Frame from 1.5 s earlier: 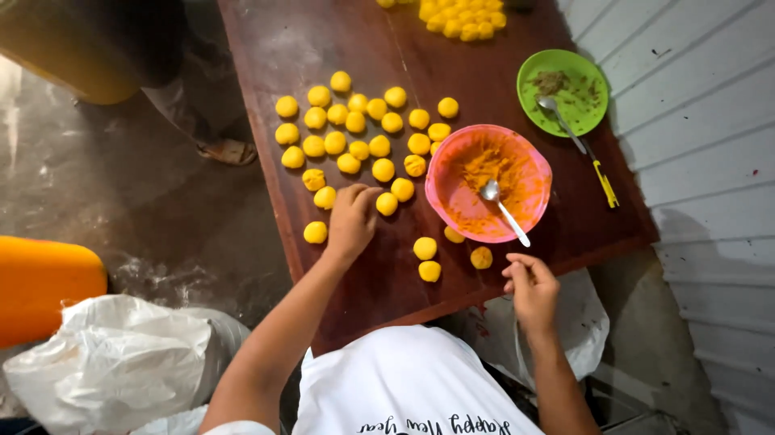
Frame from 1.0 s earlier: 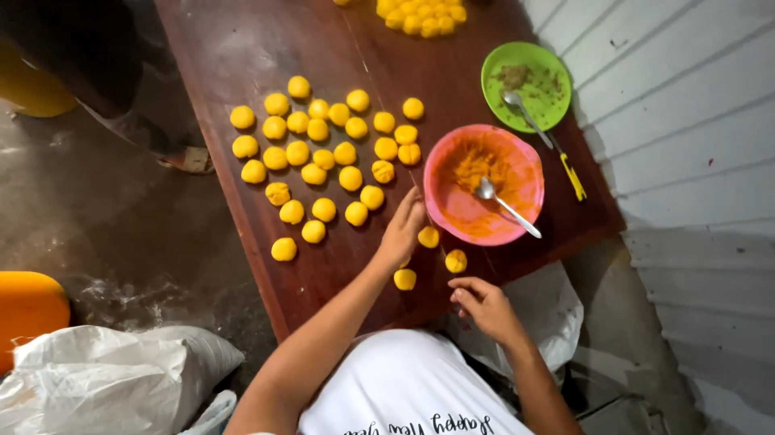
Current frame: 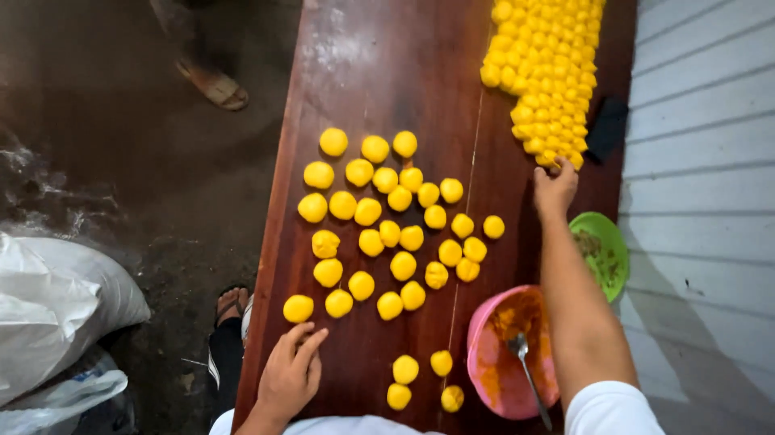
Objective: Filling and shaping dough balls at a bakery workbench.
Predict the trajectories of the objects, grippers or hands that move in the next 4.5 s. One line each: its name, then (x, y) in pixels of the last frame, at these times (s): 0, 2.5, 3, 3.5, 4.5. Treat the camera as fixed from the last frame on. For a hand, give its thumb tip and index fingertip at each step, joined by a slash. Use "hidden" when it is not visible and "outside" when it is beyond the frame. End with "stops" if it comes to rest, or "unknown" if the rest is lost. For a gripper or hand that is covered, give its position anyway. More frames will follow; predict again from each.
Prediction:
metal spoon: (530, 377) (530, 377) (530, 377) (530, 377) (549, 375)
yellow dough ball: (558, 167) (336, 418) (337, 409) (338, 402) (323, 362)
left hand: (313, 357)/(322, 333) outside/(351, 405) (381, 408)/(393, 365) (397, 374)/(406, 346) (325, 355)/(326, 336)

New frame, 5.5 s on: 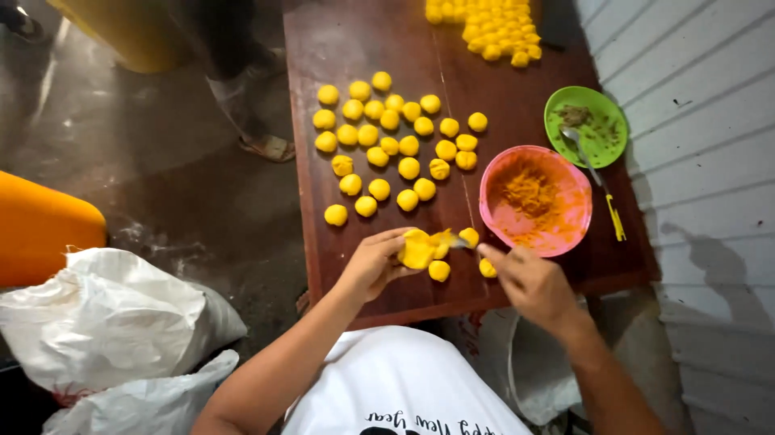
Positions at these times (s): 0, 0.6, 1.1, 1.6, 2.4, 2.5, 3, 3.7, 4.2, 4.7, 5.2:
metal spoon: (465, 244) (500, 238) (532, 216) stops
yellow dough ball: (417, 249) (420, 252) (425, 250) (425, 252) (410, 259) (403, 259) (387, 264) (384, 265) (382, 263) (415, 257) (444, 198)
yellow dough piece: (335, 215) (335, 215) (335, 215) (335, 215) (335, 215) (335, 215) (335, 215) (335, 215) (335, 215) (343, 216) (341, 230)
left hand: (403, 236)/(412, 227) (412, 232)/(423, 235) (417, 258)/(424, 242) (413, 262)/(420, 247) (393, 292)/(392, 267) (389, 289)/(388, 269) (369, 289)/(374, 254) (379, 276)/(380, 263) (372, 274)/(373, 269) (348, 229)/(344, 205) (342, 235)/(341, 218)
right hand: (499, 267)/(491, 270) (533, 265)/(518, 250) (443, 260)/(436, 243) (434, 260)/(435, 250) (422, 265)/(420, 254) (412, 267)/(412, 258) (393, 278)/(391, 254) (389, 276)/(387, 254) (381, 284)/(379, 268) (413, 268)/(411, 247) (429, 216)/(434, 196)

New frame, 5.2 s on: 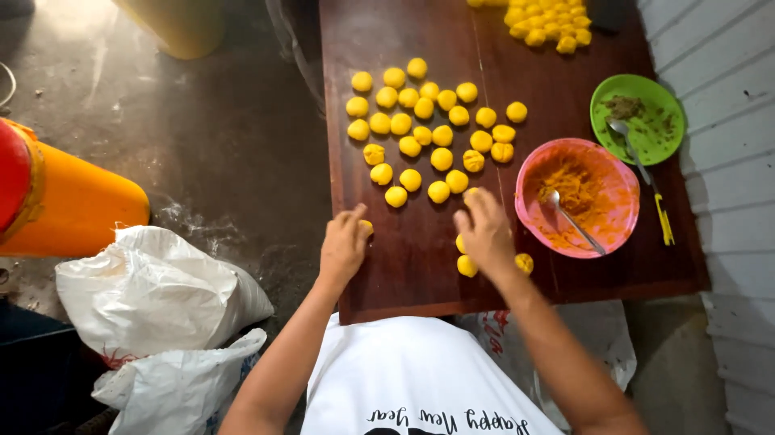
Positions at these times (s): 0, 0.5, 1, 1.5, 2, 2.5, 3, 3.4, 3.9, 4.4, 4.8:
yellow dough piece: (364, 227) (430, 258) (423, 257) (432, 251) (430, 253) (428, 255) (427, 257) (426, 257) (428, 275) (429, 284) (430, 273)
yellow dough piece: (396, 196) (397, 199) (372, 242) (367, 237) (361, 232) (359, 225) (366, 228) stops
left hand: (366, 232)/(365, 214) (401, 220)/(399, 199) (375, 255)/(380, 225) (366, 246)/(380, 214) (370, 238)/(360, 207) (368, 237)/(357, 207) (413, 296)/(428, 277) (414, 295)/(423, 274) (427, 265)/(422, 253) (424, 269)/(419, 261) (423, 273)/(421, 254)
right hand: (457, 215)/(462, 195) (424, 263)/(425, 234) (417, 268)/(422, 244) (418, 260)/(429, 241) (385, 225)/(397, 196) (389, 223)/(395, 198) (441, 309)/(430, 276) (446, 296)/(435, 269) (430, 262)/(433, 247) (434, 269)/(439, 261) (436, 271)/(439, 258)

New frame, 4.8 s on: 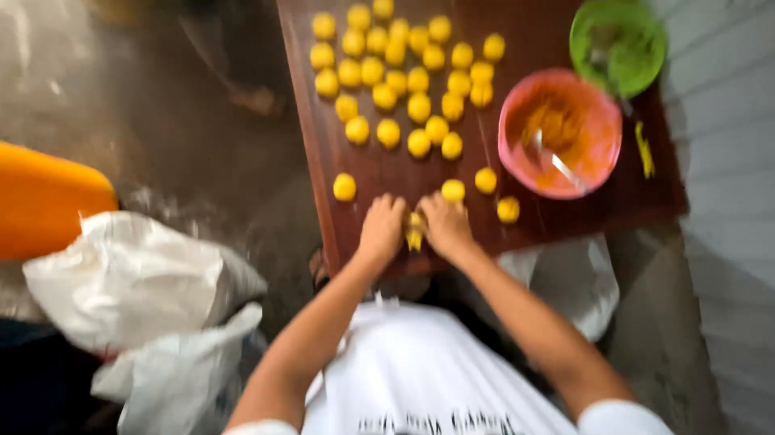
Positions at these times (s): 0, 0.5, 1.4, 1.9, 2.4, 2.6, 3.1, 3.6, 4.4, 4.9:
yellow dough piece: (414, 232) (410, 236) (401, 173) (396, 134) stops
yellow dough piece: (344, 187) (344, 187) (344, 187) (384, 200) (395, 224) (394, 224) (392, 225) (396, 227) (399, 234) (396, 238)
left hand: (407, 232)/(403, 213) (391, 232)/(381, 205) (333, 225)/(317, 198) (385, 223)/(375, 183) (356, 213)/(343, 187) (354, 212)/(340, 187) (351, 216)/(337, 190) (368, 239)/(378, 217) (387, 271)/(393, 247) (390, 232)/(385, 223)
right hand: (420, 229)/(422, 216) (408, 204)/(417, 175) (391, 257)/(389, 244) (388, 211)/(392, 190) (392, 199)/(398, 169) (361, 196)/(365, 165) (355, 183)/(357, 156) (411, 222)/(404, 201) (427, 277)/(409, 252) (401, 233)/(404, 220)

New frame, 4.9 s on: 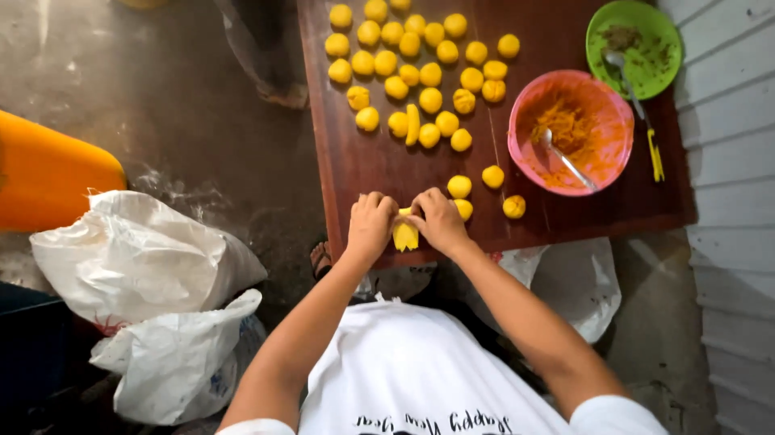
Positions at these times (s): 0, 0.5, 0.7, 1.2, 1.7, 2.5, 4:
yellow dough piece: (406, 230) (404, 230) (406, 238) (394, 232) (382, 203) (362, 158) (362, 158)
yellow dough piece: (429, 135) (429, 135) (429, 135) (429, 135) (429, 135) (433, 138) (402, 222)
left hand: (400, 223)/(395, 214) (401, 233)/(395, 225) (403, 235)/(396, 220) (358, 205)/(349, 182) (349, 206)/(340, 184) (353, 203)/(346, 182) (351, 209)/(345, 189)
right hand: (410, 226)/(414, 213) (410, 232)/(413, 220) (410, 232)/(412, 218) (382, 203)/(397, 171) (366, 184)/(383, 150) (431, 141)/(439, 146) (380, 175)/(382, 152)

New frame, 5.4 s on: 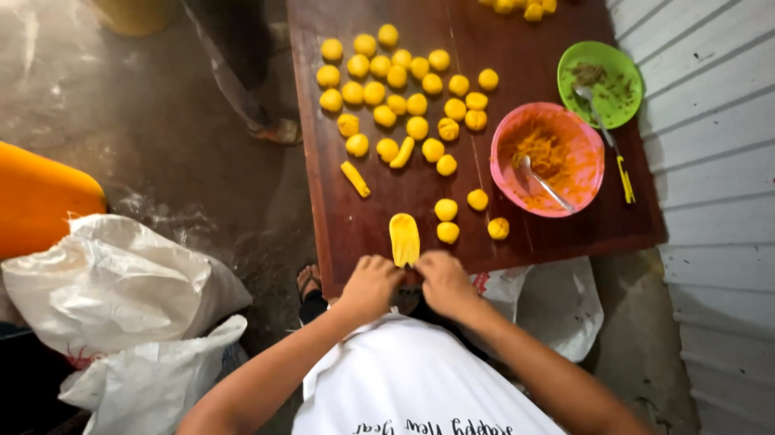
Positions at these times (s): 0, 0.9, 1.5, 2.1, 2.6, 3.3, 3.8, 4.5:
yellow dough piece: (404, 239) (407, 259) (407, 253) (395, 264) (399, 267) (392, 182) (380, 175) (380, 175)
yellow dough ball: (446, 209) (446, 209) (446, 209) (446, 209) (446, 209) (446, 209) (429, 206) (406, 225)
left hand: (392, 279)/(396, 265) (402, 248)/(393, 234) (402, 258)/(395, 236) (365, 233)/(360, 215) (363, 234)/(357, 214) stops
right hand: (429, 277)/(415, 256) (412, 243)/(414, 232) (420, 251)/(424, 238) (386, 268)/(396, 236) (382, 276)/(393, 242) (394, 194)/(412, 167) (418, 213)/(425, 185) (399, 235)/(411, 216)

